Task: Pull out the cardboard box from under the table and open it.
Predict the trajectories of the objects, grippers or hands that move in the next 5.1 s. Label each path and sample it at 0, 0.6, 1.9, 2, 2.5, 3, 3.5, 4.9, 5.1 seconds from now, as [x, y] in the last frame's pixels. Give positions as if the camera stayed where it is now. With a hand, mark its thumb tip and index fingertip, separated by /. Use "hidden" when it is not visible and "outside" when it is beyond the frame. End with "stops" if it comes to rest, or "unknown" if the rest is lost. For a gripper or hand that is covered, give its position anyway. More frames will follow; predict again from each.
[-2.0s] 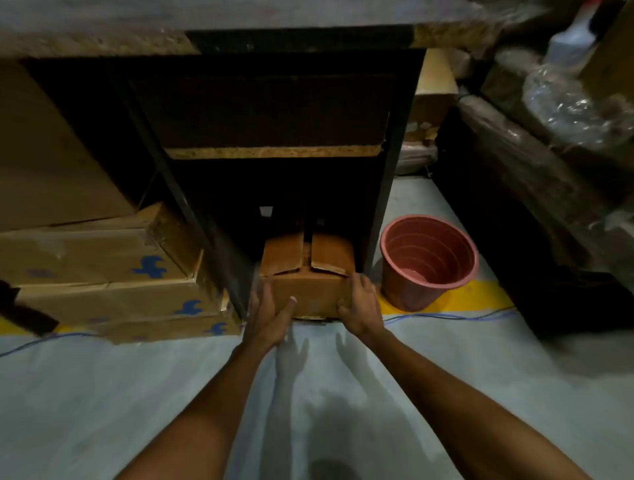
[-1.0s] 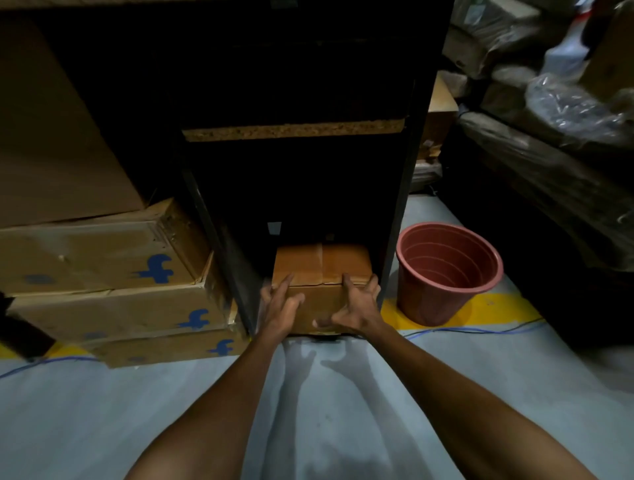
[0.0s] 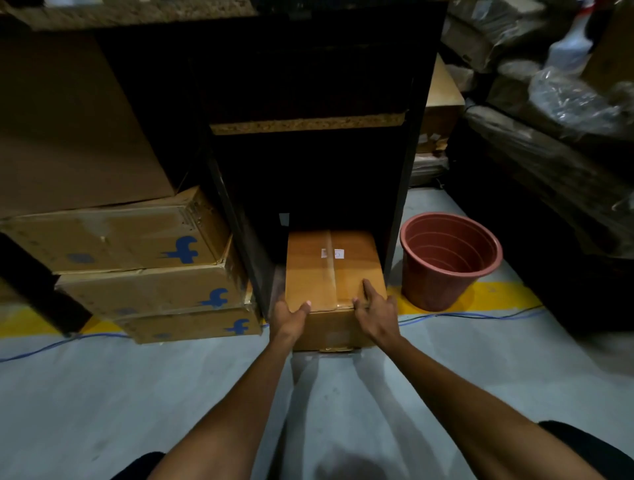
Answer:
brown cardboard box: [332, 290] [335, 308] [340, 363] [340, 364] [344, 383] [348, 392] stops
left hand: [310, 302]/[292, 297] [314, 338]/[286, 322] [320, 361]/[286, 341] [320, 356]/[286, 335] [317, 360]/[287, 336] [347, 368]/[298, 332] [318, 352]/[300, 308] [292, 363]/[271, 347] [293, 363]/[272, 343]
right hand: [355, 301]/[367, 282] [363, 338]/[376, 309] [342, 368]/[372, 325] [343, 357]/[370, 317] [342, 356]/[372, 321] [347, 359]/[382, 324] [337, 366]/[356, 316] [399, 347]/[411, 324] [388, 373]/[404, 332]

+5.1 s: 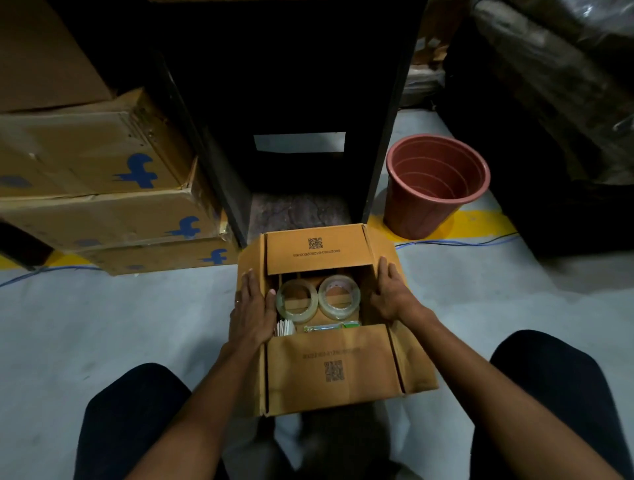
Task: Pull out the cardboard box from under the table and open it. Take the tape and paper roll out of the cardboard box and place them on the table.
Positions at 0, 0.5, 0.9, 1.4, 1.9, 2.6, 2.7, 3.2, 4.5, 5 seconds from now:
brown cardboard box: [325, 316] [324, 317] [326, 313] [322, 301] [324, 307] [324, 318] [327, 320] [327, 327] [325, 315] [325, 315]
white paper roll: hidden hidden hidden hidden hidden hidden hidden [315, 387] [315, 387] [314, 372]
left hand: [272, 289]/[251, 271] [274, 282]/[248, 256] [276, 239]/[255, 215] [287, 242]/[277, 216] [290, 257]/[287, 232] [305, 341]/[317, 301] [309, 357]/[324, 313] [326, 445]/[328, 392] [309, 373]/[311, 340] [320, 382]/[312, 349]
right hand: [366, 296]/[384, 258] [361, 289]/[375, 249] [331, 276]/[332, 237] [325, 254]/[321, 209] [323, 253]/[320, 217] [342, 331]/[328, 310] [347, 343]/[327, 323] [359, 426]/[323, 371] [347, 366]/[343, 343] [352, 371]/[344, 365]

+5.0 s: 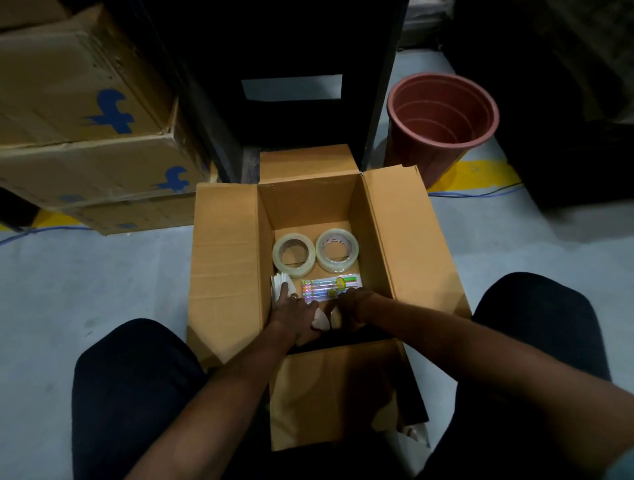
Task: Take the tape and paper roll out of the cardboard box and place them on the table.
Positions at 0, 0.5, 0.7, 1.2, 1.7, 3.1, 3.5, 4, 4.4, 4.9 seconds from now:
white paper roll: [313, 320] [311, 319] [311, 309] [312, 312] [306, 287] outside hidden hidden hidden hidden
yellowish paper roll: [345, 317] [343, 312] [340, 304] [342, 305] [339, 264] [328, 34] hidden hidden hidden hidden
left hand: [319, 330]/[311, 300] [321, 333]/[309, 291] [332, 322]/[311, 285] [307, 328]/[307, 286] [322, 315]/[296, 266] [212, 63]/[168, 14] unknown
right hand: [351, 319]/[343, 313] [345, 324]/[338, 314] [340, 327]/[336, 287] [355, 321]/[337, 279] [350, 288]/[337, 234] [320, 105]/outside outside unknown

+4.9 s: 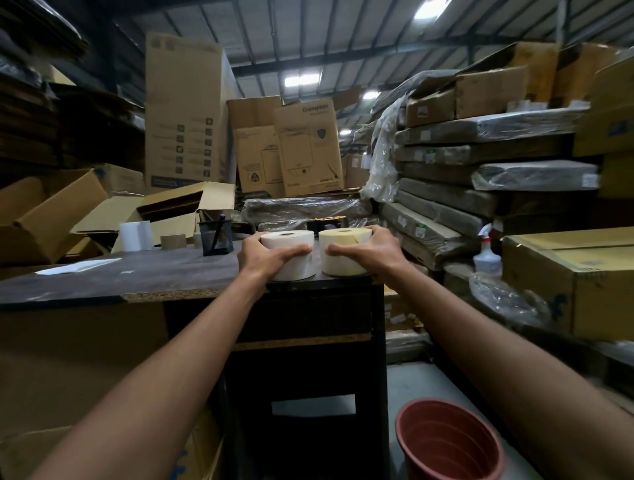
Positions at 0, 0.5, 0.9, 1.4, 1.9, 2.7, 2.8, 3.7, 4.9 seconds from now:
left hand: [312, 243]/[278, 238] [315, 249]/[280, 243] [313, 261]/[278, 248] [302, 270]/[258, 239] [318, 350]/[318, 336] outside outside outside outside
right hand: [324, 246]/[356, 235] [328, 246]/[363, 236] [333, 264]/[365, 242] [340, 271]/[391, 229] [348, 330]/[361, 303] outside outside outside outside

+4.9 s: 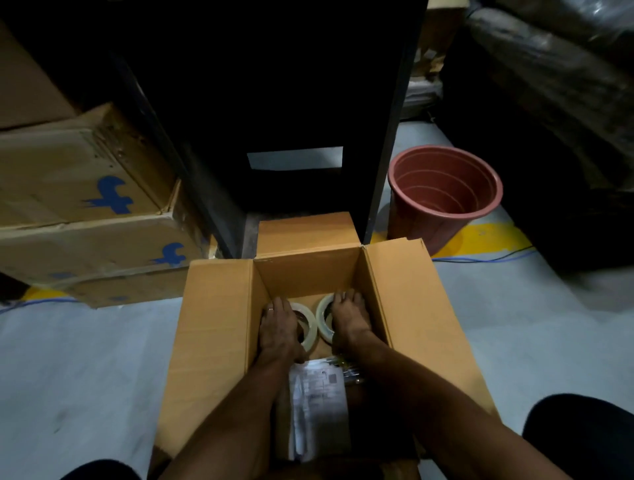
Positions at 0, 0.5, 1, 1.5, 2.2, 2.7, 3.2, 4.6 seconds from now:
clear tape roll with plain core: [299, 328] [270, 302] outside hidden hidden hidden hidden hidden
clear tape roll with printed core: [335, 318] [331, 280] [221, 175] hidden hidden hidden hidden hidden
left hand: [303, 355]/[285, 305] [301, 327]/[261, 266] [174, 254]/[118, 187] unknown
right hand: [335, 343]/[341, 287] [322, 319]/[342, 242] [249, 243]/[294, 128] outside unknown

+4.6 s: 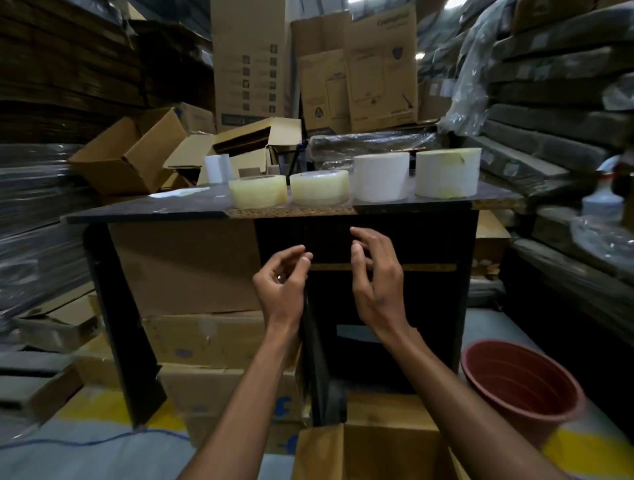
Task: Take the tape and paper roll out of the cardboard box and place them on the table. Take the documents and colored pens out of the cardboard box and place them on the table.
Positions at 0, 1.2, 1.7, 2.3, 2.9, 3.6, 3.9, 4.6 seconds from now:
left hand: [310, 262]/[309, 254] outside outside outside outside outside outside outside/[381, 467]
right hand: [361, 252]/[356, 236] outside outside outside outside outside outside outside/[414, 472]

